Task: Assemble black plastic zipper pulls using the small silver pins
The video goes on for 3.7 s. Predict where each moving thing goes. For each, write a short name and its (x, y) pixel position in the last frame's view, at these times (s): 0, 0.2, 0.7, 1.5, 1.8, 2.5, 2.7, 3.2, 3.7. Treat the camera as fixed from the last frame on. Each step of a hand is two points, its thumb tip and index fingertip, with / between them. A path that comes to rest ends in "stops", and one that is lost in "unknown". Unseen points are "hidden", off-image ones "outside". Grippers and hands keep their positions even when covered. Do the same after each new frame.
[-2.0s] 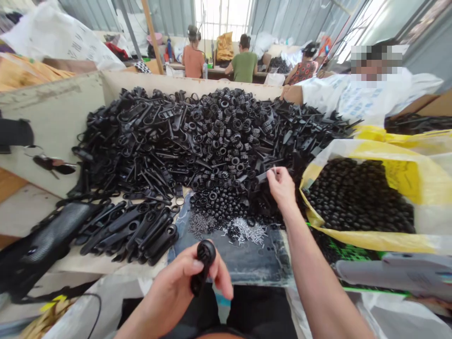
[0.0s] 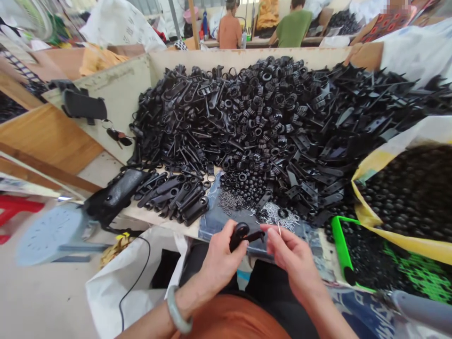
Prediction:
black plastic ring-ended piece: (239, 235) (236, 232) (234, 222) (240, 220) (252, 231) (255, 235) (258, 239) (252, 232) (254, 233)
flat black plastic lever: (256, 235) (254, 243) (241, 233) (241, 229) (241, 233) (241, 241) (241, 244) (237, 243) (234, 241)
small silver pin: (279, 229) (277, 232) hidden hidden hidden hidden (268, 233) hidden hidden
left hand: (245, 241)/(241, 239) (247, 243)/(242, 237) (236, 229)/(239, 221) (247, 227)/(248, 226) (255, 239)/(260, 234) (251, 245)/(252, 242) (250, 248)/(252, 248) (249, 241)/(245, 242) (246, 241)/(240, 239)
right hand: (266, 230)/(259, 229) (262, 237)/(258, 242) (251, 252)/(245, 242) (251, 249)/(243, 245) (250, 236)/(250, 231) (249, 241)/(248, 239) (249, 242)/(248, 242) (244, 239)/(240, 234) (248, 238)/(243, 233)

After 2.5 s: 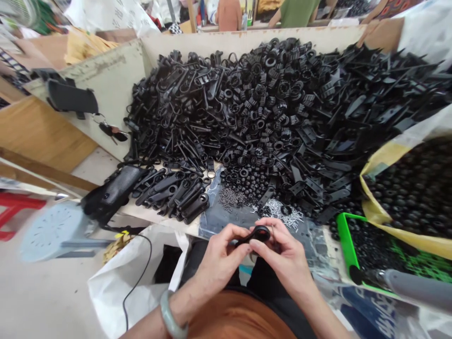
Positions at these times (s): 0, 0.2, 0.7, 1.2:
left hand: (254, 245)/(255, 241) (253, 247)/(255, 247) (252, 241)/(247, 242) (249, 240)/(242, 238)
right hand: (251, 240)/(251, 238) (252, 241)/(250, 241) (246, 238)/(242, 233) (251, 238)/(245, 232)

